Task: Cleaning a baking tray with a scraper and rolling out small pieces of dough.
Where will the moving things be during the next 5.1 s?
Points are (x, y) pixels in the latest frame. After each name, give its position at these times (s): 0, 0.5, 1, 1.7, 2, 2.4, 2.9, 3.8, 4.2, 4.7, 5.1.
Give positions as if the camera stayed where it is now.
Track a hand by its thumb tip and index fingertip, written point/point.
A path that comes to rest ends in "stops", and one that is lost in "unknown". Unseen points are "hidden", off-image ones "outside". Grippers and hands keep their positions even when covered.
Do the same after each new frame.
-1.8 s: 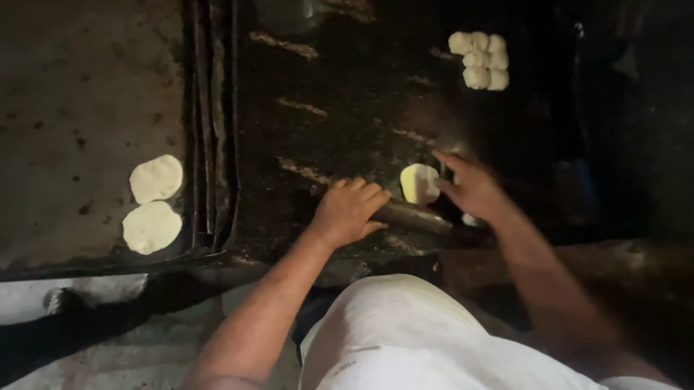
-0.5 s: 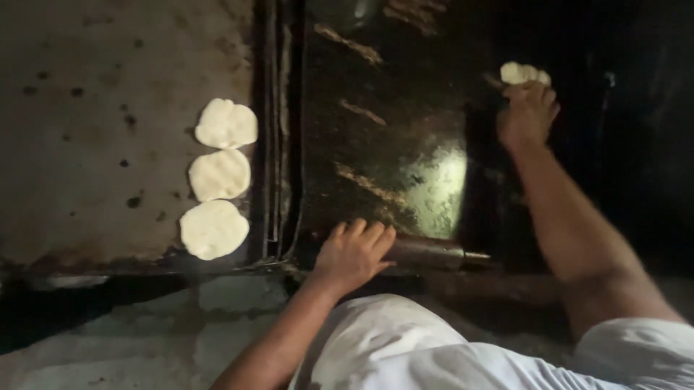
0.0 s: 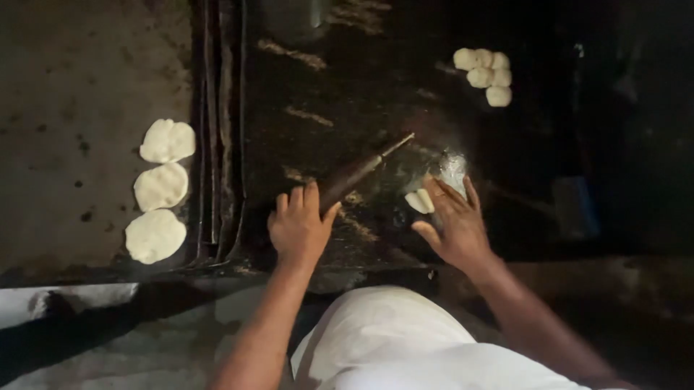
wooden rolling pin: (342, 182) (400, 187) (381, 222) (347, 231) (350, 232) (359, 214) (335, 167) (372, 233) (359, 233) (349, 230) (353, 204)
small dough piece: (421, 200) (415, 199) (412, 189) (134, 96) (153, 92) stops
small dough piece: (479, 77) (479, 77) (479, 77) (479, 77) (479, 77) (488, 43) (413, 186) (402, 193) (219, 89) (153, 47) (153, 47)
small dough piece: (501, 78) (501, 78) (501, 78) (501, 78) (501, 78) (501, 78) (501, 78) (501, 78) (501, 78) (501, 78) (515, 87)
left hand: (338, 204)/(312, 180) (381, 187)/(365, 161) (357, 237)/(366, 200) (327, 246)/(332, 221) (332, 244)/(336, 222) (338, 242)/(333, 204) (327, 193)/(303, 169) (351, 247)/(355, 209) (331, 259)/(336, 217) (333, 249)/(334, 218) (333, 231)/(319, 197)
right hand: (415, 224)/(424, 179) (477, 167)/(476, 161) (425, 185)/(428, 172) (205, 95)/(185, 82) (323, 62)/(306, 60) (498, 33)/(508, 19) (402, 226)/(412, 174) (414, 191)/(412, 172) (246, 79)/(237, 65) (343, 88)/(331, 85) (505, 95)/(515, 80)

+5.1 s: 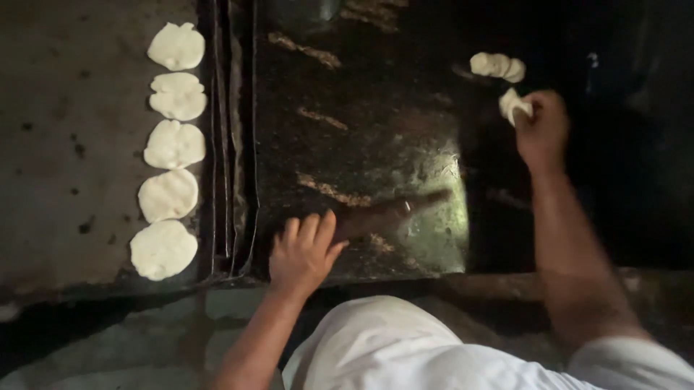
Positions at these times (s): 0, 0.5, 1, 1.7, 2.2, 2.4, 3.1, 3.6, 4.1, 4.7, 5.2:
wooden rolling pin: (363, 220) (347, 184) (412, 171) (367, 254) (358, 256) (372, 255) (354, 191) (381, 200) (418, 213) (395, 244) (370, 265)
small dough piece: (512, 106) (427, 214) (427, 201) (392, 200) (171, 7) stops
small dough piece: (524, 110) (486, 147) (486, 147) (486, 147) (479, 167) (476, 176) (461, 218) (515, 237) (515, 237) (402, 217) (53, 269)
left hand: (341, 246)/(330, 212) (336, 206)/(315, 179) (400, 177)/(384, 154) (343, 273)/(345, 239) (333, 271)/(340, 241) (338, 267)/(348, 239) (344, 223)/(324, 196) (363, 220)/(350, 186) (398, 224)/(396, 182) (366, 262)/(370, 229) (359, 261)/(366, 233)
right hand: (512, 116)/(523, 103) (410, 258)/(415, 209) (489, 149)/(485, 152) (407, 168)/(407, 158) (238, 18)/(220, 2) (378, 7)/outside (446, 231)/(455, 191) (449, 252)/(446, 228) (493, 194)/(491, 191) (430, 185)/(427, 170) (121, 225)/(99, 194)

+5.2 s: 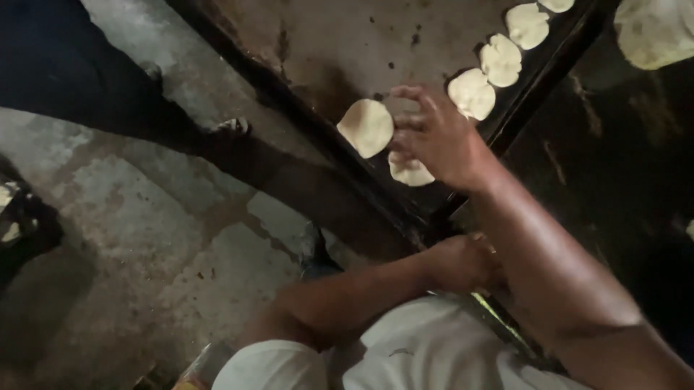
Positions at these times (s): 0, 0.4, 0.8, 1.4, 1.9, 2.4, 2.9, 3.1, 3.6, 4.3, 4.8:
wooden rolling pin: (504, 303) (520, 299) (520, 299) (520, 300) (537, 242) (545, 235) (586, 262) (550, 315) (539, 316) (520, 306) (526, 309)
small dough piece: (367, 127) (360, 140) (372, 138) (395, 133) stops
small dough piece: outside outside outside outside outside (616, 318) (613, 314) (613, 314) (605, 329) (431, 87) (431, 87)
left hand: (496, 293)/(521, 276) (495, 286)/(521, 273) (496, 292)/(517, 275) (482, 284)/(503, 271) (500, 258)/(512, 223) (511, 245)/(515, 212) (583, 273)/(568, 237) (531, 312)/(553, 280) (497, 305)/(526, 284) (488, 287)/(500, 279) (483, 301)/(517, 277)
right hand: (407, 130)/(405, 95) (454, 149)/(452, 127) (388, 125)/(390, 100) (586, 151)/(600, 128) outside (547, 334)/(586, 301) (666, 289)/(662, 286) (607, 327)/(602, 318) (606, 313)/(605, 300) (558, 101)/(553, 86) outside

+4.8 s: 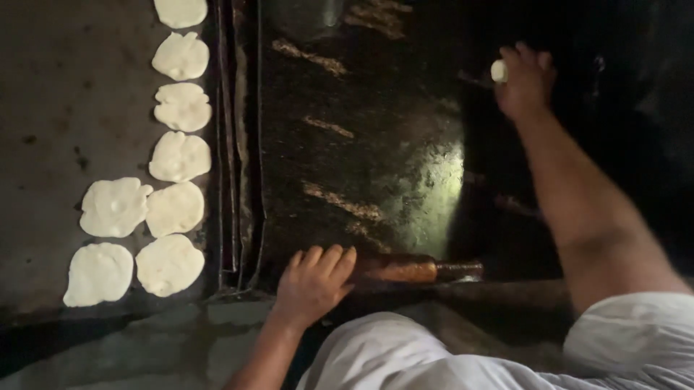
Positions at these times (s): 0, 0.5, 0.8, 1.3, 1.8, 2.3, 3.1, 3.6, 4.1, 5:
wooden rolling pin: (382, 269) (352, 196) (364, 179) (415, 182) (404, 249) (381, 246) (378, 247) (355, 195) (393, 205) (379, 249)
small dough piece: (500, 71) (447, 204) (442, 201) (435, 206) (437, 206) (185, 130) (112, 121) stops
small dough piece: (517, 73) (517, 73) (517, 73) (517, 73) (517, 73) (517, 73) (470, 155) (440, 207) (431, 217) (431, 195)
left hand: (349, 288)/(353, 251) (341, 227)/(315, 206) (346, 209)/(321, 184) (408, 184)/(384, 161) (378, 264)/(386, 226) (352, 250)/(359, 230) (352, 268)/(353, 231) (345, 224)/(321, 200) (376, 222)/(362, 187) (354, 264)/(356, 227)
right hand: (499, 86)/(500, 56) (459, 218)/(456, 181) (419, 236)/(427, 194) (497, 143)/(493, 143) (446, 205)/(443, 187) (217, 118)/(208, 106) (501, 46)/(514, 20) (444, 217)/(444, 182) (449, 237)/(445, 209) (433, 187)/(435, 178)

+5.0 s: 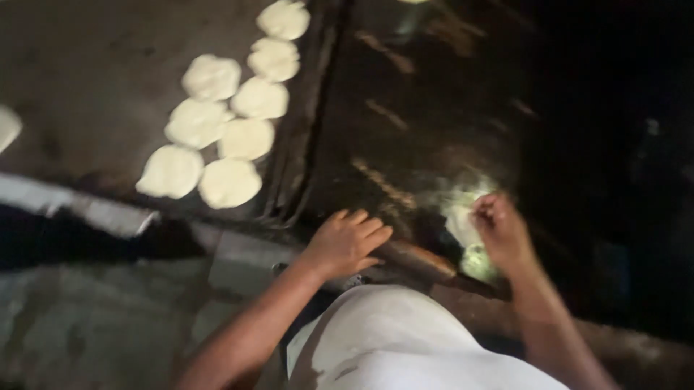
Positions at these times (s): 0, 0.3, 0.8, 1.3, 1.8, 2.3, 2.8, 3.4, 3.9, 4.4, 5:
wooden rolling pin: (407, 255) (408, 242) (400, 240) (435, 153) (391, 195) (405, 210) (395, 210) (404, 216) (401, 217) (261, 347) (99, 348)
small dough piece: (283, 19) (283, 19) (283, 19) (283, 19) (283, 19) hidden hidden (285, 31) (295, 8) stops
small dough piece: (463, 222) (308, 97) (239, 32) stops
left hand: (379, 263)/(390, 229) (375, 243)/(380, 225) (372, 242)/(378, 226) (407, 186)/(381, 142) (382, 217)/(367, 183) (383, 232)/(381, 201) (372, 222)/(375, 200) (376, 233)/(380, 203) (385, 240)/(374, 207) (233, 373)/(216, 356) outside
right hand: (467, 215)/(471, 207) (338, 79)/(335, 61) (358, 50)/(339, 24) (448, 191)/(462, 179) (484, 159)/(466, 164) (268, 31)/(257, 19) (262, 30)/(238, 9) (295, 49)/(261, 20) (464, 162)/(453, 140) (469, 183)/(464, 163) (296, 150)/(272, 104)

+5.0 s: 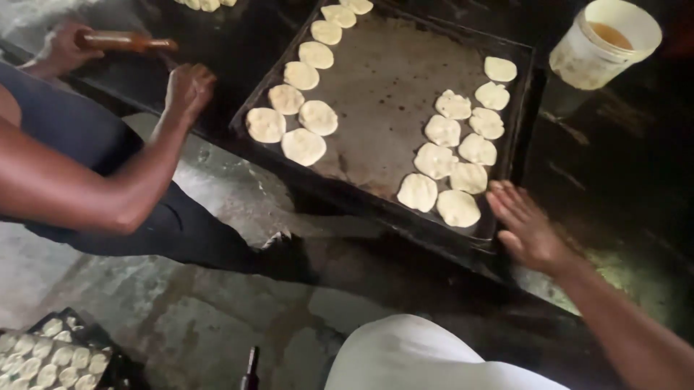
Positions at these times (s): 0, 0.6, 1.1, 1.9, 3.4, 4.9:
small metal tray: hidden hidden hidden outside (673, 210) hidden
batch of dough balls: hidden hidden hidden outside (583, 220) (583, 220)
left hand: (221, 139)/(227, 130) (228, 120)/(225, 122) (269, 121)/(270, 120) (218, 100)/(215, 101) unknown
right hand: (499, 229)/(490, 192) (404, 17)/outside outside outside (674, 270)/(691, 232) outside

